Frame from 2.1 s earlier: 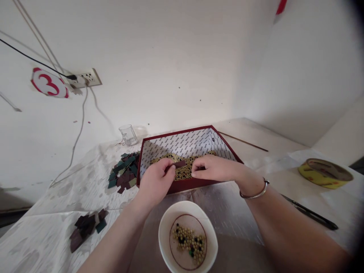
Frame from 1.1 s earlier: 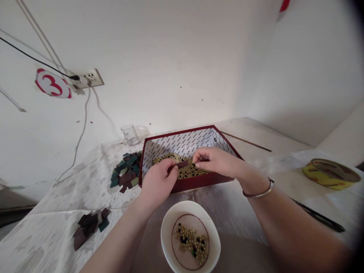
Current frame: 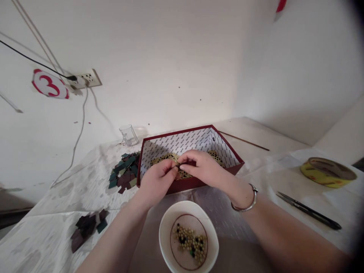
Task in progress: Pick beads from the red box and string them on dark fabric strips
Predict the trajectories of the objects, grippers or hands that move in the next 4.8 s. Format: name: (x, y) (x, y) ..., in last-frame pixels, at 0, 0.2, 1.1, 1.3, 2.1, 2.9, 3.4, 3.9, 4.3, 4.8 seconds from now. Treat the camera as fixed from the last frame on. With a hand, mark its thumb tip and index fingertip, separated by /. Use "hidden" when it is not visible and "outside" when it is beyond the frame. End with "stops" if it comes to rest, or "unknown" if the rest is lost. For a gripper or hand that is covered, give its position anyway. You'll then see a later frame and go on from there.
right hand: (184, 167)/(180, 167) (183, 170)/(184, 171) (184, 168)/(186, 169) (186, 169)/(184, 168) (184, 166)/(186, 169) (186, 168)/(183, 168) (186, 167)/(183, 168) (186, 167)/(185, 169) (184, 166)/(186, 170) (182, 176)/(193, 183)

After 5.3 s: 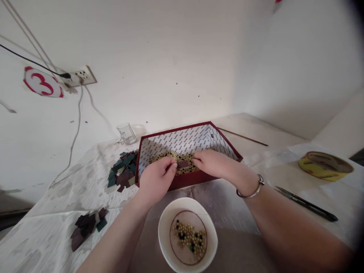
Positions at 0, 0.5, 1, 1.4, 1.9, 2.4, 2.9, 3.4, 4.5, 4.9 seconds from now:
right hand: (193, 160)/(199, 167) (195, 167)/(202, 176) (196, 167)/(201, 175) (195, 167)/(201, 175) (194, 169)/(202, 177) (194, 168)/(200, 176) (194, 168)/(202, 176) (193, 169)/(202, 176) (198, 165)/(208, 174) (205, 165)/(214, 171)

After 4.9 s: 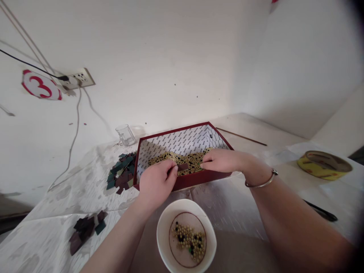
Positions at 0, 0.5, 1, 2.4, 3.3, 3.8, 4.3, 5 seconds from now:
right hand: (203, 166)/(213, 172) (209, 168)/(208, 173) (195, 163)/(192, 164) (180, 167)/(186, 170) (181, 168)/(184, 171) (181, 169)/(184, 170) (179, 163)/(187, 169) (179, 164)/(187, 170)

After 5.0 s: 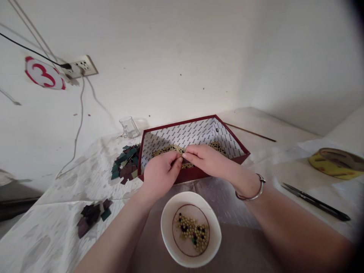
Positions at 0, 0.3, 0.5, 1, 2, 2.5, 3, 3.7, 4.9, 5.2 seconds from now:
dark brown fabric strip: (184, 157) (189, 159) (185, 156) (186, 158) (180, 151) (184, 155) (184, 155) (173, 134) (179, 126) (180, 128)
left hand: (180, 159)/(178, 167) (180, 159)/(179, 166) (180, 159)/(179, 166) (179, 159)/(179, 165) (174, 153)/(175, 158) (177, 156)/(178, 162) (176, 156)/(177, 161) (166, 135)/(165, 143) (175, 126)/(178, 134) (177, 127)/(179, 137)
right hand: (184, 156)/(192, 162) (185, 161)/(190, 164) (184, 158)/(191, 163) (192, 158)/(185, 161) (198, 154)/(204, 159) unknown

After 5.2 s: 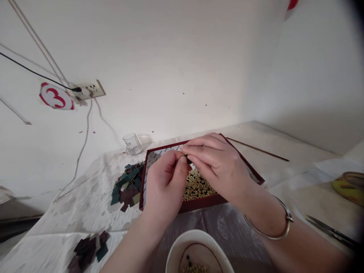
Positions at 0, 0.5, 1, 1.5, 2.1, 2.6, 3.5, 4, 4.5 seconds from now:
dark brown fabric strip: (189, 160) (192, 156) (191, 161) (176, 153) (178, 153) (186, 156) (194, 162) (196, 163) (199, 162)
left hand: (185, 159)/(187, 169) (187, 160)/(189, 167) (186, 161)/(186, 169) (168, 156)/(171, 161) (168, 155)/(171, 160) (175, 159)/(178, 163) (190, 160)/(191, 172) stops
right hand: (193, 156)/(180, 151) (192, 159)/(187, 155) (191, 159)/(192, 162) (191, 176)/(195, 183) (200, 191)/(198, 185) (206, 193)/(205, 197) (200, 164)/(195, 161) (198, 162)/(194, 160) (209, 157)/(204, 158)

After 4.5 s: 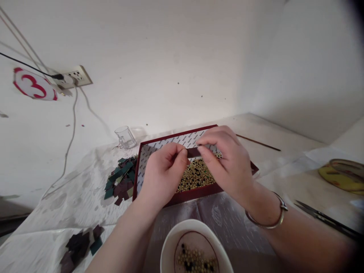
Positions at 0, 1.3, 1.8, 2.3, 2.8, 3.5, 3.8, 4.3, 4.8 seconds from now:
left hand: (186, 152)/(185, 164) (193, 151)/(194, 155) (186, 153)/(186, 165) (189, 152)/(195, 149) (188, 155)/(196, 142) (191, 154)/(191, 153) (193, 156)/(190, 153) (191, 155)/(190, 153) (190, 153)/(190, 153)
right hand: (203, 146)/(198, 148) (202, 154)/(191, 141) (198, 151)/(199, 159) (200, 146)/(202, 154) (201, 143)/(204, 155) (197, 147)/(200, 158) stops

